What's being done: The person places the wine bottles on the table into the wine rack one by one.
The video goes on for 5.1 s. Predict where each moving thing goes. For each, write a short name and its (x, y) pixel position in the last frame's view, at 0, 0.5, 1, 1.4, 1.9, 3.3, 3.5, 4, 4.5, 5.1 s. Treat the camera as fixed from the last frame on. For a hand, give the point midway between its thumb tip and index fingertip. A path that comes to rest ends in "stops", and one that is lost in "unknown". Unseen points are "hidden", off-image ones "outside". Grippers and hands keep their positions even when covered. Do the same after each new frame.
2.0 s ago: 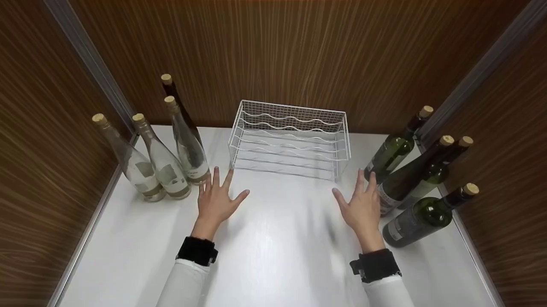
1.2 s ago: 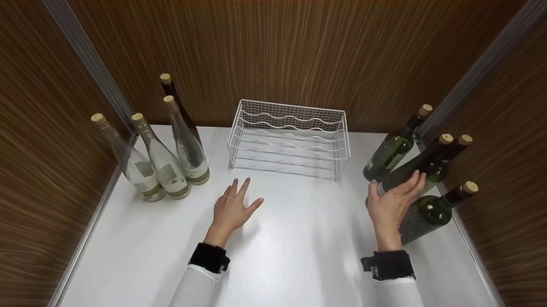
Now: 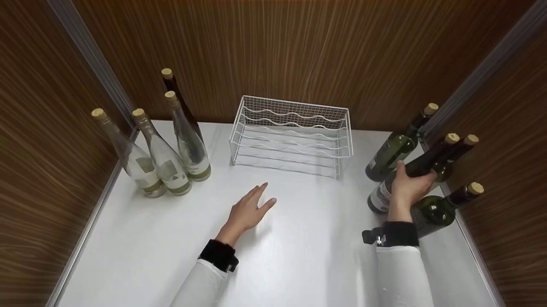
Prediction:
slender dark wine bottle with white label: (410, 175) (400, 174) (376, 176) (349, 179) (332, 194) (313, 205) (309, 205) (300, 201) (290, 195) (279, 188)
left hand: (276, 189) (278, 185) (285, 178) (286, 174) (280, 169) (285, 228) (284, 228) (281, 226) (276, 220) (269, 219)
right hand: (421, 162) (412, 160) (378, 165) (346, 173) (321, 192) (294, 213) (291, 213) (287, 207) (289, 202) (289, 198)

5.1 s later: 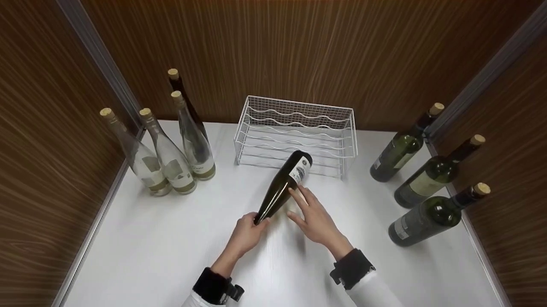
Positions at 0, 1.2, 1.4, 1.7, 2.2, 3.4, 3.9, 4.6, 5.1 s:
slender dark wine bottle with white label: (283, 188) (252, 172) (252, 169) (252, 163) (252, 155) (253, 151) stops
left hand: (273, 218) (255, 202) (256, 198) (256, 192) (256, 181) (256, 177) stops
right hand: (293, 198) (276, 199) (274, 198) (273, 199) (272, 199) stops

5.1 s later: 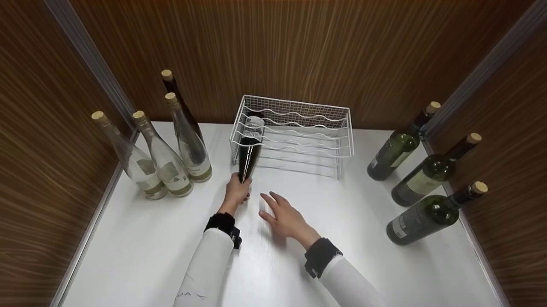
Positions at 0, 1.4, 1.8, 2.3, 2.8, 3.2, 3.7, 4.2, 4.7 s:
green wine bottle with cream and grey label: (428, 216) (428, 216) (428, 216) (428, 216) (428, 216) (428, 216) (428, 216) (413, 208) (385, 198)
left hand: (253, 175) (263, 180) (276, 184) (286, 187) (289, 191) unknown
right hand: (266, 201) (297, 196) (327, 191) (377, 176) (437, 190) (461, 200) (447, 196) (425, 189) (391, 182)

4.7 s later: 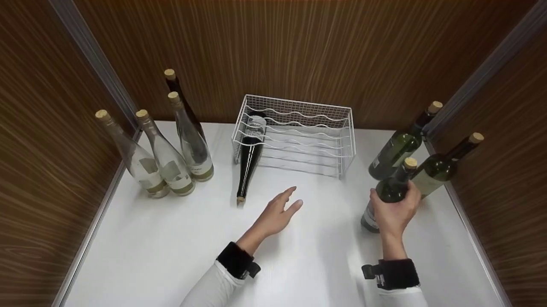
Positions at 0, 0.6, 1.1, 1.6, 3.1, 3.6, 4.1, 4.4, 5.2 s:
green wine bottle with cream and grey label: (386, 198) (358, 200) (340, 206) (329, 209) (309, 200) (295, 189) (280, 183) (276, 180) (273, 167)
left hand: (302, 191) (299, 185) (291, 176) (300, 190) (294, 225) (288, 219) (280, 215) (277, 212) (278, 197)
right hand: (392, 182) (351, 188) (327, 198) (310, 207) (296, 211) (301, 205) stops

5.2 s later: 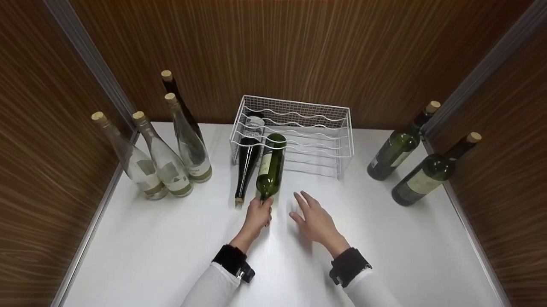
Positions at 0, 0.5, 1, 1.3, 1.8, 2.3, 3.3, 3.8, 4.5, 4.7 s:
green wine bottle with cream and grey label: (271, 168) (272, 166) (271, 164) (273, 161) (273, 156) (274, 153) stops
left hand: (277, 198) (279, 193) (279, 190) (280, 186) (280, 183) (278, 180) (277, 175) stops

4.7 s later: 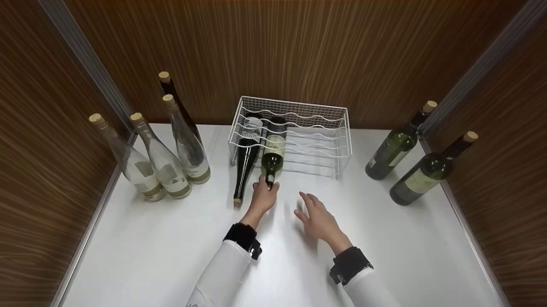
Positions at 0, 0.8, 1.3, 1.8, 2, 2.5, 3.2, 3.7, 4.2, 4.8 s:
green wine bottle with cream and grey label: (426, 173) (426, 173) (426, 173) (426, 173) (426, 173) (426, 173) (427, 173) (426, 174) (417, 181) (386, 181)
left hand: (274, 176) (285, 184) (296, 189) (306, 191) (308, 190) (318, 192) (319, 189) (321, 188) (322, 185) (317, 183)
right hand: (302, 199) (327, 198) (358, 193) (401, 198) (413, 198) (426, 187) (430, 173) (430, 171) (422, 175) (389, 178)

